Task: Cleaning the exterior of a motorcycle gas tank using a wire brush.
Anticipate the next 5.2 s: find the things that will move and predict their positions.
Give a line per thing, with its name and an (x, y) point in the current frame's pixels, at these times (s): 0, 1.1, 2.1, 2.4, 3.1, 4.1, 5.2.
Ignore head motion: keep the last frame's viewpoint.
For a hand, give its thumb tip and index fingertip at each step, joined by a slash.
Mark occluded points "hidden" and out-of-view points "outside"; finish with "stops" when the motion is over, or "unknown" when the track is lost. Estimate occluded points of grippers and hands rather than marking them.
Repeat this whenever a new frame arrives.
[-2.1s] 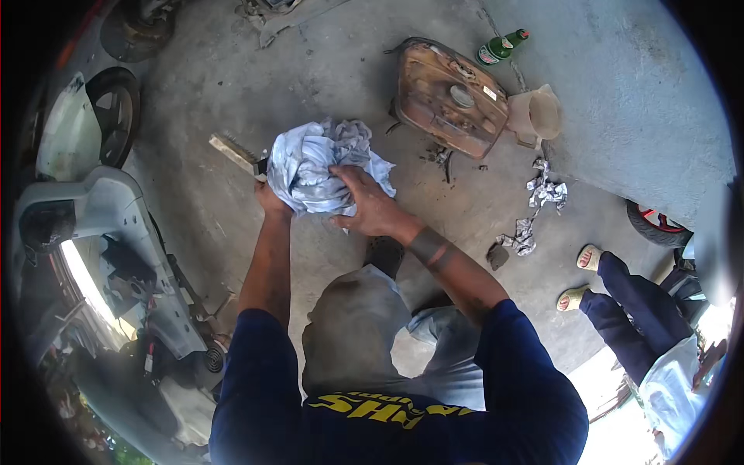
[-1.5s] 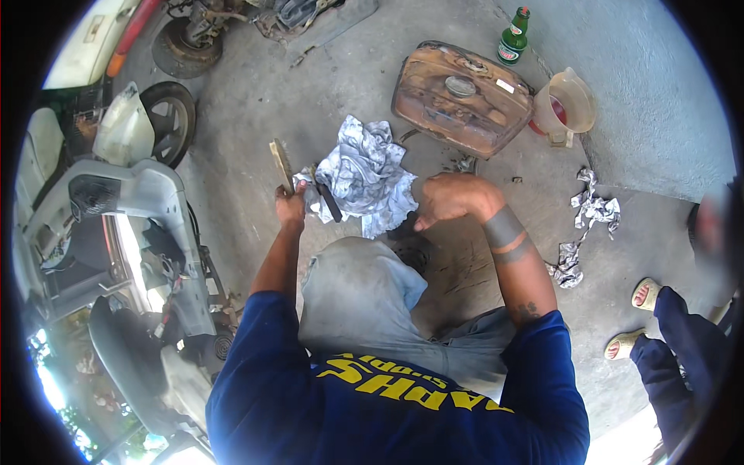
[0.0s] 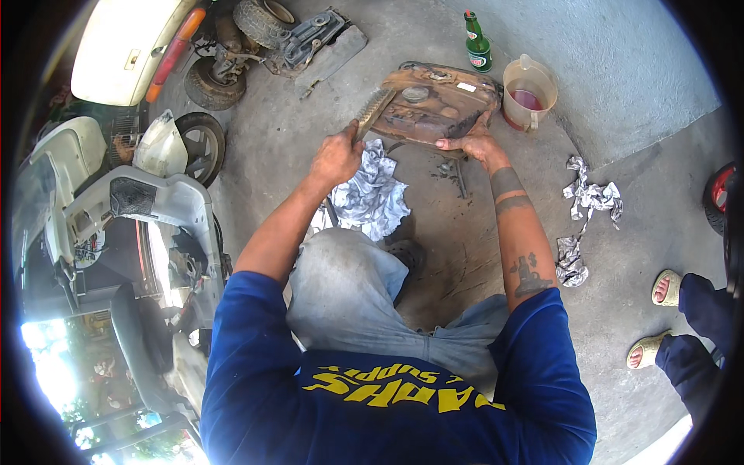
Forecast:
wooden-handled wire brush: (364, 121) (352, 175) (358, 155) (359, 138) (359, 132) (363, 89) (335, 153)
rusty motorcycle gas tank: (435, 106) (423, 122) (425, 127) (421, 129) stops
left hand: (360, 146)/(353, 123) (346, 209)/(344, 192) (349, 170)/(350, 152) (356, 157)/(354, 137) (358, 154)/(357, 136) (361, 98)/(364, 84) (329, 172)/(328, 151)
right hand: (436, 143)/(490, 113) (453, 126)/(489, 142) (456, 138)/(492, 148) (437, 143)/(489, 154) (423, 151)/(472, 148) (431, 155)/(471, 155) (432, 146)/(478, 147)

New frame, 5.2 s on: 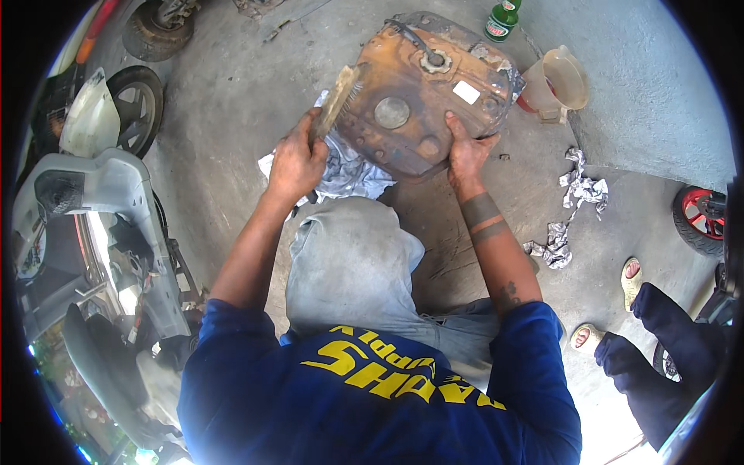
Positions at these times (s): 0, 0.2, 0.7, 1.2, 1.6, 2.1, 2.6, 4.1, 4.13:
wooden-handled wire brush: (328, 114) (338, 120) (341, 116) (352, 84) (328, 160) (345, 147) (367, 103) (366, 54) (358, 46)
rusty motorcycle gas tank: (425, 95) (429, 95) (424, 95) (424, 97) (423, 101) (426, 97) (428, 87) (443, 77) (438, 77)
left hand: (318, 139)/(317, 110) (327, 146)/(335, 117) (332, 146)/(336, 117) (343, 114)/(346, 90) (319, 189)/(324, 158) (338, 165)/(339, 140) (354, 124)/(356, 99) (365, 53)/(372, 54) (362, 50)/(369, 52)
right hand: (445, 116)/(489, 123) (449, 116)/(491, 118) (443, 118)/(483, 116) (444, 116)/(486, 120) (446, 119)/(487, 120) (450, 113)/(491, 114) (456, 100)/(490, 106) (499, 76)/(516, 78) (497, 77)/(515, 79)

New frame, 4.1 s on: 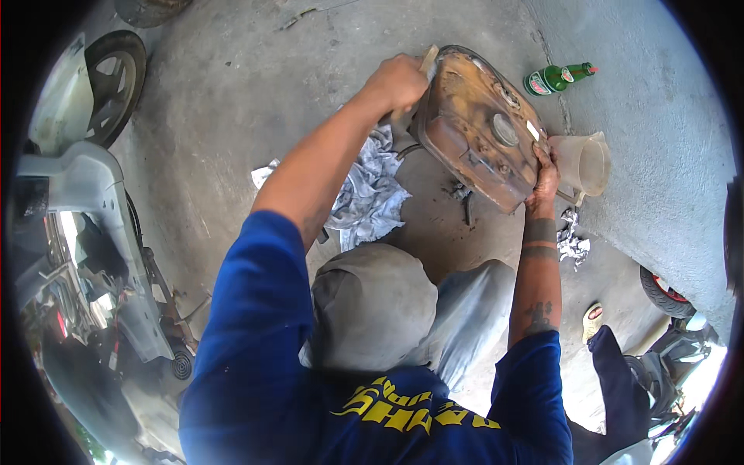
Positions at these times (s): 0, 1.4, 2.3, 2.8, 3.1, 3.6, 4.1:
wooden-handled wire brush: (417, 79) (451, 168) (395, 114) (475, 194) (447, 165) (501, 209) (500, 183)
rusty motorcycle gas tank: (479, 128) (494, 135) (490, 133) (487, 127) (487, 125) (509, 140) (509, 140)
left hand: (423, 88)/(425, 89) (447, 164)/(459, 150) (417, 131)/(428, 117) (479, 204)/(491, 192) (477, 194)/(477, 186) (500, 218)/(500, 210) (508, 194)/(506, 174)
right hand: (538, 150)/(547, 147) (544, 155)/(557, 151) (540, 153)/(553, 148) (540, 147)/(560, 140) (534, 139)/(546, 128) (547, 191)/(590, 155) (540, 222)/(536, 207)

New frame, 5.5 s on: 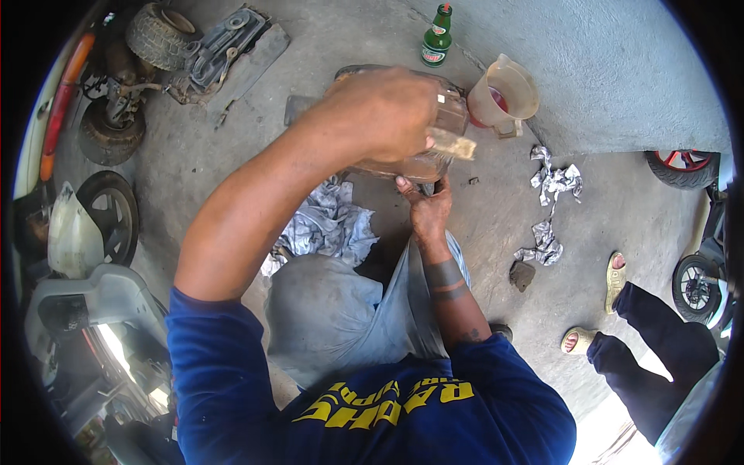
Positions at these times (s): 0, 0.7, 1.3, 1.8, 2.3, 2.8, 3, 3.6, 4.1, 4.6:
wooden-handled wire brush: (395, 131) (385, 116) (413, 124) (276, 180) (337, 142) (351, 115) (332, 154) (338, 132) (335, 113) (308, 148)
rusty motorcycle gas tank: (405, 130) (391, 132) (388, 122) (374, 124) (360, 120) (367, 121) (374, 116) (365, 124) (376, 129) (368, 118)
left hand: (427, 134)/(427, 127) (413, 127)/(411, 114) (411, 114)/(398, 105) (278, 200)/(266, 159) (336, 155)/(340, 136) (354, 119)/(351, 121) (339, 142)/(339, 135) (342, 123)/(347, 117) (330, 112)/(338, 105) (310, 131)/(324, 116)
right hand: (401, 179)/(429, 160) (405, 180)/(425, 162) (409, 179)/(430, 160) (411, 180)/(463, 122) (391, 142)/(423, 104) (403, 137)/(429, 105) (405, 134)/(430, 103) (407, 137)/(423, 107) (413, 132)/(424, 109) (414, 133)/(422, 110)

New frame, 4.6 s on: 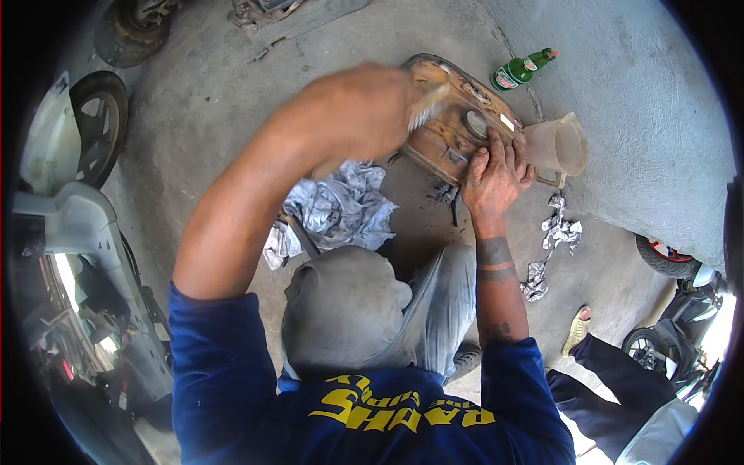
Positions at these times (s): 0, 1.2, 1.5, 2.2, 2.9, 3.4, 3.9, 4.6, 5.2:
wooden-handled wire brush: (389, 126) (426, 98) (469, 81) (439, 89) (467, 86) (463, 99) (489, 108) (497, 89) (502, 75)
rusty motorcycle gas tank: (458, 121) (466, 123) (464, 125) (464, 118) (467, 124) (465, 121) (467, 124) (466, 120) (476, 126)
left hand: (406, 109)/(418, 99) (449, 98)/(451, 94) (461, 83)/(471, 77) (461, 95)/(465, 92) (478, 95)/(483, 88) (455, 96)/(465, 91) (484, 99)/(487, 99) (495, 93)/(496, 90) (510, 82)/(507, 83)
right hand: (483, 151)/(495, 130) (482, 156)/(515, 130) (481, 156)/(513, 132) (475, 158)/(520, 138) (481, 156)/(527, 139) (477, 158)/(520, 138) (480, 158)/(520, 140) (470, 162)/(493, 143) (470, 162)/(494, 149)

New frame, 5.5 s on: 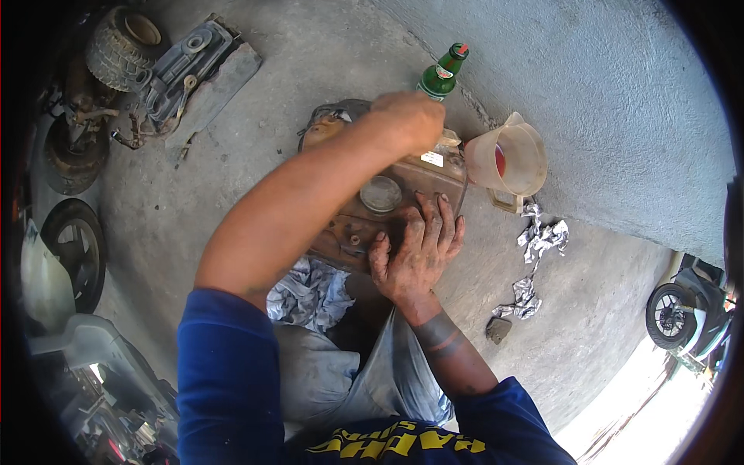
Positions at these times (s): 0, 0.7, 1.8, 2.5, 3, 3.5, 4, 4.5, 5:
wooden-handled wire brush: (421, 133) (421, 144) (277, 108) (295, 105) (288, 171) (295, 259) (245, 233) (234, 225) (263, 206)
rusty motorcycle gas tank: (380, 189) (380, 188) (379, 185) (376, 180) (370, 187) (342, 231) (335, 237) (355, 244) (362, 246)
left hand: (419, 135)/(420, 128) (418, 155)/(430, 140) (268, 144)/(291, 104) (318, 119)/(295, 102) (308, 167)/(295, 170) (314, 256)/(304, 255) (255, 233)/(247, 233) (248, 231)/(240, 224) (277, 213)/(269, 196)
right hand: (385, 240)/(406, 214) (389, 235)/(408, 211) (385, 235)/(405, 206) (390, 233)/(407, 199) (396, 224)/(411, 187) (416, 225)/(420, 173) (372, 242)/(410, 209) (408, 287)/(448, 260) (429, 300)/(477, 279)

